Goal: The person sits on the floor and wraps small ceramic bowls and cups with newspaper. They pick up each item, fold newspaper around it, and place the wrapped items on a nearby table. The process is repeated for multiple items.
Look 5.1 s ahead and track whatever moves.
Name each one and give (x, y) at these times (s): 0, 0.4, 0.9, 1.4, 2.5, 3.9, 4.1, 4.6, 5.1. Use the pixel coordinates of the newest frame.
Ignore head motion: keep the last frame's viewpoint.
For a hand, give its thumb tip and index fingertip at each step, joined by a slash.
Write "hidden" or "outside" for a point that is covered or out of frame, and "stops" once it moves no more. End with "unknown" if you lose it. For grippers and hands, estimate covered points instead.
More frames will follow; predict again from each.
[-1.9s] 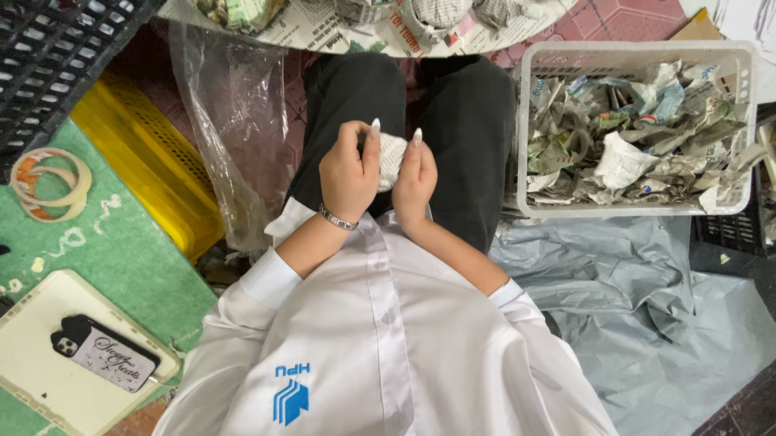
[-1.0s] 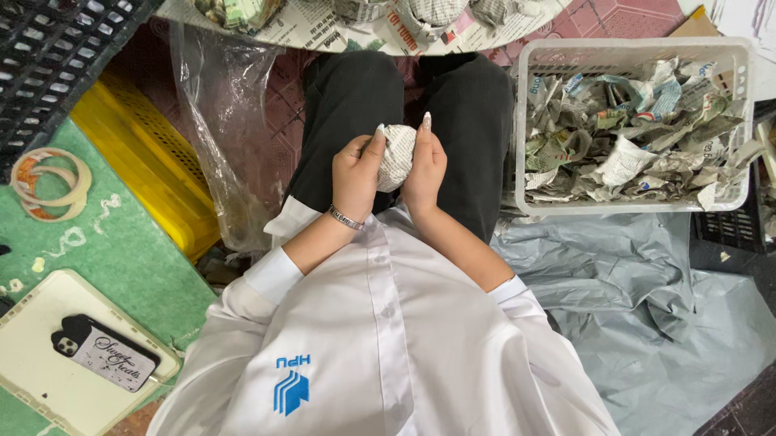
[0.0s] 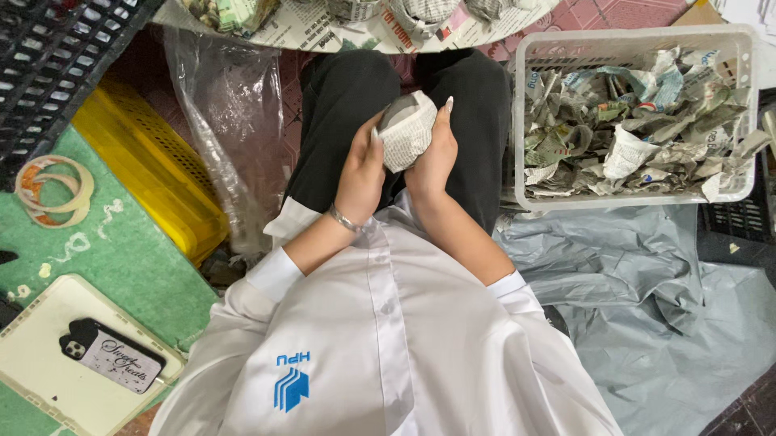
newspaper-wrapped bowl: (406, 131) (405, 130) (405, 139) (392, 144) (404, 47) stops
left hand: (377, 141)/(386, 120) (399, 166)/(402, 150) (379, 149)/(374, 121) (363, 130)/(376, 133) (367, 124)/(361, 109) (515, 166)/(515, 159) (511, 167)/(518, 139) (518, 163)/(528, 144) (546, 126)/(540, 122)
right hand: (450, 110)/(419, 104) (438, 110)/(407, 105) (448, 117)/(426, 136) (411, 119)/(397, 120) outside (585, 176)/(571, 156) (590, 189)/(584, 163) (570, 150)/(573, 131) (552, 195)/(556, 177)

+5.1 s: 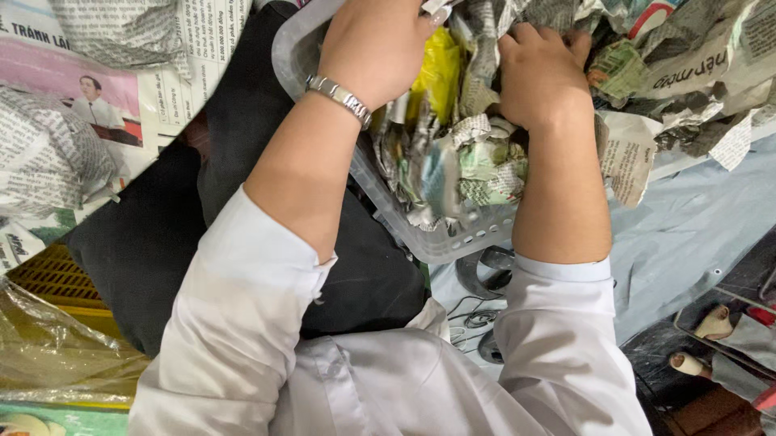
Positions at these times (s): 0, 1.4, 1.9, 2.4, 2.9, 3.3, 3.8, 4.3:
crumpled newspaper sheet: hidden hidden hidden (556, 29) outside outside outside (516, 18)
left hand: (435, 20)/(425, 9) (461, 114)/(450, 88) (471, 10)/(468, 6) (532, 67)/outside outside/(499, 3) (527, 12)/outside (515, 5)/outside (451, 54)/(433, 41)
right hand: (509, 87)/(507, 52) (505, 119)/(524, 21) (521, 117)/(552, 10) outside outside outside/(637, 31) (561, 46)/outside outside

